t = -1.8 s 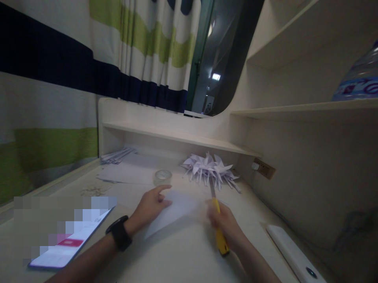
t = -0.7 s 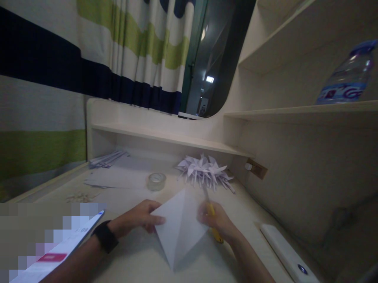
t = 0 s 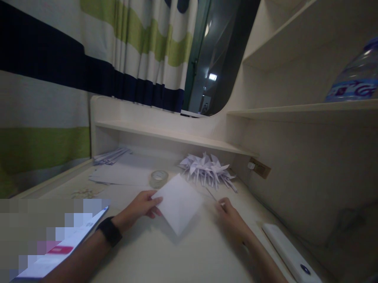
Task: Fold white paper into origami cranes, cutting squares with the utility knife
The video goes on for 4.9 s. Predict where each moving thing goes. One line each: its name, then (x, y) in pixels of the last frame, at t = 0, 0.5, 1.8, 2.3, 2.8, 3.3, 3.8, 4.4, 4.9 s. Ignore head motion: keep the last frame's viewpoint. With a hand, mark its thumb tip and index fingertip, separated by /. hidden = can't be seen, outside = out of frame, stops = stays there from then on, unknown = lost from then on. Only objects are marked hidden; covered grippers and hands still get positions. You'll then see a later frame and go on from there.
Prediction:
white paper square: (178, 203) (182, 206) (176, 210) (180, 200) (178, 209) (175, 208) (172, 208) (179, 209) (176, 213)
yellow utility knife: (228, 218) (230, 223) (239, 232) stops
left hand: (166, 197)/(166, 200) (169, 199)/(170, 203) (164, 192)/(163, 185) (170, 201)/(174, 200) (170, 199)/(169, 200) (167, 196)/(165, 187) (171, 197)/(170, 203) (174, 207)/(170, 194) (174, 204)/(173, 200)
right hand: (216, 204)/(217, 205) (224, 218)/(225, 219) (196, 206)/(192, 202) (196, 205)/(192, 196) (192, 211)/(185, 198) (193, 228)/(179, 206) (181, 239)/(177, 208) (187, 191)/(185, 193) (184, 202)/(184, 191)

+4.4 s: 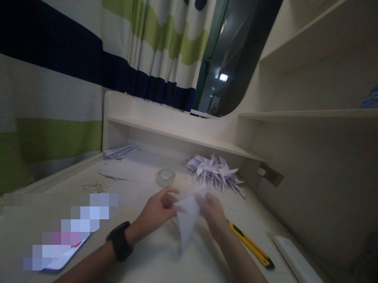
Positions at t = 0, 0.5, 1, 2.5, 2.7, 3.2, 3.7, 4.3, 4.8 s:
left hand: (183, 210)/(179, 196) (183, 207)/(182, 203) (180, 203)/(181, 197) (181, 205)/(184, 201) (182, 205)/(184, 201) (178, 202)/(181, 199) (179, 202)/(180, 199) (181, 201)/(179, 199) (183, 204)/(182, 201)
right hand: (198, 195)/(194, 196) (194, 205)/(193, 194) (194, 200)/(198, 196) (198, 199)/(205, 194) (198, 199)/(205, 193) (207, 193)/(205, 195) (211, 191)/(209, 193) (215, 188)/(210, 192) (217, 188)/(213, 194)

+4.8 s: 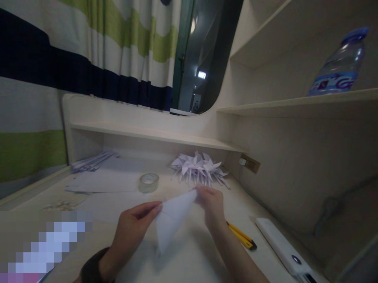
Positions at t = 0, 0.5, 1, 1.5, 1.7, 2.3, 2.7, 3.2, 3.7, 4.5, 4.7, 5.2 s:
white paper square: (172, 216) (171, 217) (169, 217) (169, 218) (168, 219) (173, 231) (171, 223) (171, 221) (172, 217) (171, 209) (171, 208) (175, 201)
left hand: (162, 207)/(162, 204) (161, 205)/(161, 203) (161, 204)/(161, 203) (160, 203)/(161, 203) (166, 188)/(169, 195) (185, 201)/(179, 206) (183, 195)/(176, 200) (182, 195)/(176, 200) (181, 191)/(175, 197) (177, 187)/(172, 192) (177, 184)/(171, 191) (162, 184)/(165, 201)
right hand: (197, 184)/(194, 191) (194, 185)/(192, 192) (192, 185)/(191, 193) (192, 185)/(190, 193) (190, 186)/(189, 195) (191, 187)/(189, 195) (186, 191)/(184, 195) (183, 194)/(183, 199) (180, 197)/(182, 203) (177, 200)/(179, 204) (177, 200)/(180, 205) (182, 196)/(184, 201)

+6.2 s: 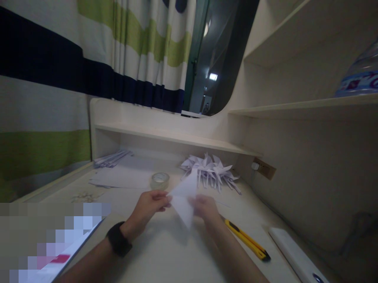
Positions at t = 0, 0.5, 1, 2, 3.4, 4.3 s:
white paper square: (185, 197) (183, 197) (182, 196) (180, 199) (178, 199) (176, 197)
right hand: (188, 197)/(191, 203) (187, 198)/(189, 204) (190, 196)/(187, 202) (187, 197)/(185, 203) (182, 204)/(184, 211) (179, 208)/(183, 217)

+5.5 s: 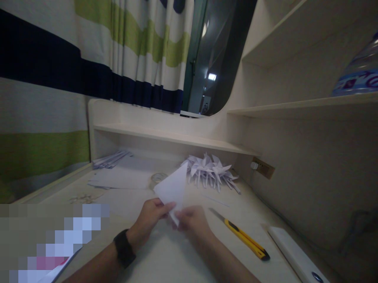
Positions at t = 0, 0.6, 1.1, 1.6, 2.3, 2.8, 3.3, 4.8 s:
white paper square: (173, 190) (172, 188) (171, 188) (168, 189) (168, 188) (170, 191) (180, 196) (175, 183)
left hand: (177, 202)/(174, 209) (175, 200)/(167, 211) (180, 208)/(176, 210) (178, 207)/(173, 211) (180, 206)/(172, 214) (181, 209)/(180, 206) (183, 214)/(182, 216) (178, 204)/(176, 214)
right hand: (175, 211)/(175, 223) (171, 217)/(172, 226) (170, 219)/(172, 226) (169, 218)/(173, 228) (169, 220)/(176, 228) (174, 214)/(176, 221) (186, 198)/(189, 209) (175, 211)/(178, 219)

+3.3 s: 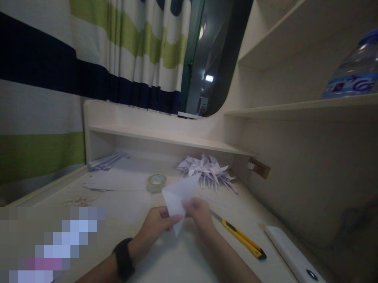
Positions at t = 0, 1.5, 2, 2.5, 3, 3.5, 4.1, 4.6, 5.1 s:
white paper square: (178, 197) (172, 184) (173, 184) (176, 186) (176, 187) (177, 188) (179, 191) (181, 195) (173, 200)
left hand: (181, 215)/(179, 218) (176, 206)/(174, 216) (176, 205)/(172, 216) (176, 210)/(175, 218) (178, 210)/(174, 220) (179, 211)/(175, 221) (181, 215)/(176, 226) (185, 221)/(178, 231) (182, 227)/(171, 245)
right hand: (183, 199)/(187, 210) (172, 212)/(175, 221) (170, 214)/(175, 224) (173, 214)/(175, 225) (175, 211)/(179, 219) (180, 207)/(184, 215) (184, 204)/(188, 212) (188, 199)/(188, 209) (182, 204)/(182, 213)

